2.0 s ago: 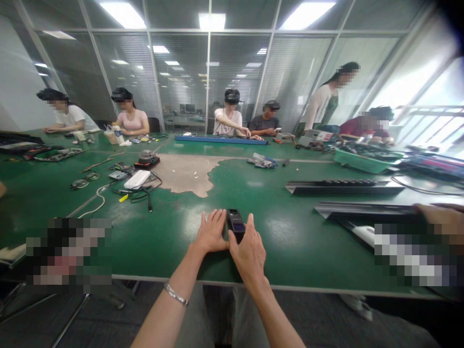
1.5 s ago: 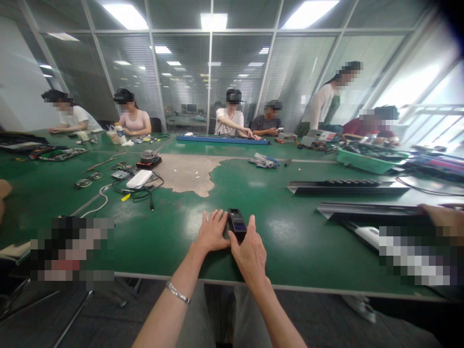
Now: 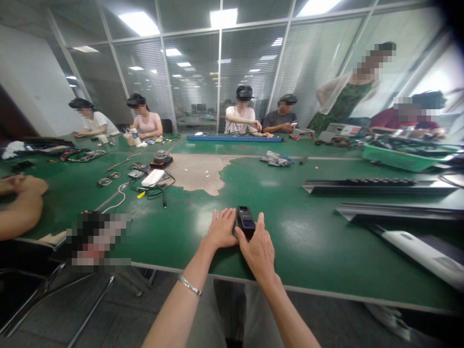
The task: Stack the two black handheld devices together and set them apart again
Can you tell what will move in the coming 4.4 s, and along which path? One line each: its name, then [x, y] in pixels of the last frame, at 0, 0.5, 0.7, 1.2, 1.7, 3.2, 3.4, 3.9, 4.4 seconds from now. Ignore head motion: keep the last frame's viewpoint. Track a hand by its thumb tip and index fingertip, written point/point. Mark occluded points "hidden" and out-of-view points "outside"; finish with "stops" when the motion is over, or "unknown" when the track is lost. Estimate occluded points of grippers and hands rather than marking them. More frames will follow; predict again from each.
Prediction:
black handheld device casing: [246, 220] [245, 220] [246, 220] [251, 210] [261, 209] [266, 218] stops
left hand: [240, 239]/[237, 211] [241, 237]/[237, 211] [241, 237]/[237, 211] [247, 240]/[238, 211] [252, 245]/[237, 210] [252, 243]/[238, 212] [252, 243]/[239, 212] [252, 240]/[239, 213] [252, 239]/[239, 213]
right hand: [240, 228]/[263, 214] [242, 228]/[262, 213] [242, 228]/[263, 213] [246, 219]/[270, 205] [256, 217]/[282, 204] [261, 225]/[283, 213] [263, 226]/[282, 214] [263, 229]/[281, 215] [262, 229]/[281, 214]

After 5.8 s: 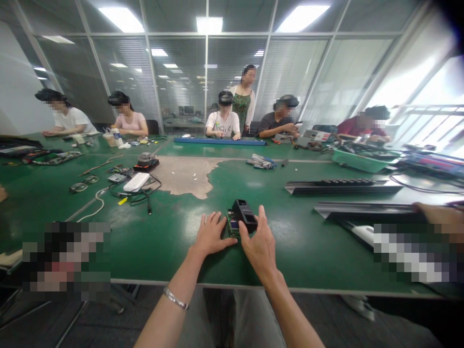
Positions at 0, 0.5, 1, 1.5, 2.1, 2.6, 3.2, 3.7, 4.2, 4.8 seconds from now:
black handheld device casing: [244, 215] [235, 215] [233, 221] [233, 220] [235, 222] [235, 222] [235, 222] [235, 222] [235, 217] [248, 212]
left hand: [238, 241]/[228, 218] [233, 240]/[226, 216] [227, 238]/[224, 213] [225, 238]/[224, 214] [229, 239]/[227, 217] [228, 238]/[226, 216] [228, 240]/[227, 216] [228, 240]/[227, 217] [233, 241]/[227, 215] [240, 241]/[226, 215]
right hand: [242, 222]/[262, 206] [232, 222]/[250, 206] [231, 230]/[247, 212] [229, 230]/[247, 215] [232, 232]/[240, 225] [232, 233]/[239, 227] [230, 231]/[245, 222] [231, 231]/[239, 223] [233, 225]/[243, 216] [245, 220]/[256, 211]

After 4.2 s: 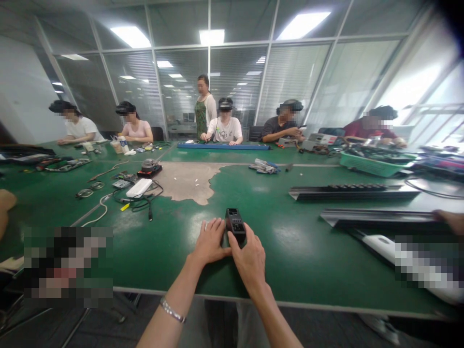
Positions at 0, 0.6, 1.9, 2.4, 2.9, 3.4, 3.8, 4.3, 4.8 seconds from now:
black handheld device casing: [235, 224] [248, 219] [257, 231] [257, 231] [257, 232] [257, 232] [257, 231] [257, 231] [243, 225]
right hand: [232, 233]/[243, 223] [245, 228]/[257, 218] [254, 238]/[265, 231] [253, 238]/[272, 227] [256, 239]/[272, 227] [251, 238]/[275, 227] [252, 239]/[273, 226] [256, 239]/[270, 228] [242, 229]/[260, 217]

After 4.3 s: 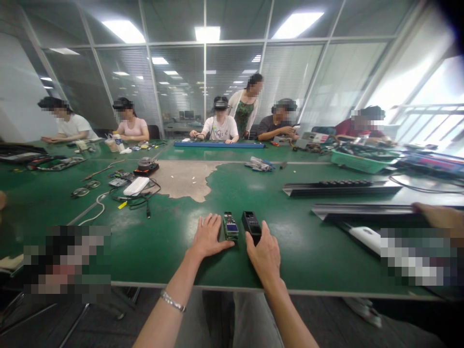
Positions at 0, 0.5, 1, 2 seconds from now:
black handheld device casing: [252, 225] [239, 220] [230, 221] [231, 225]
right hand: [251, 233]/[264, 222] [238, 223]/[255, 212] [228, 225]/[244, 212] [230, 231]/[243, 218]

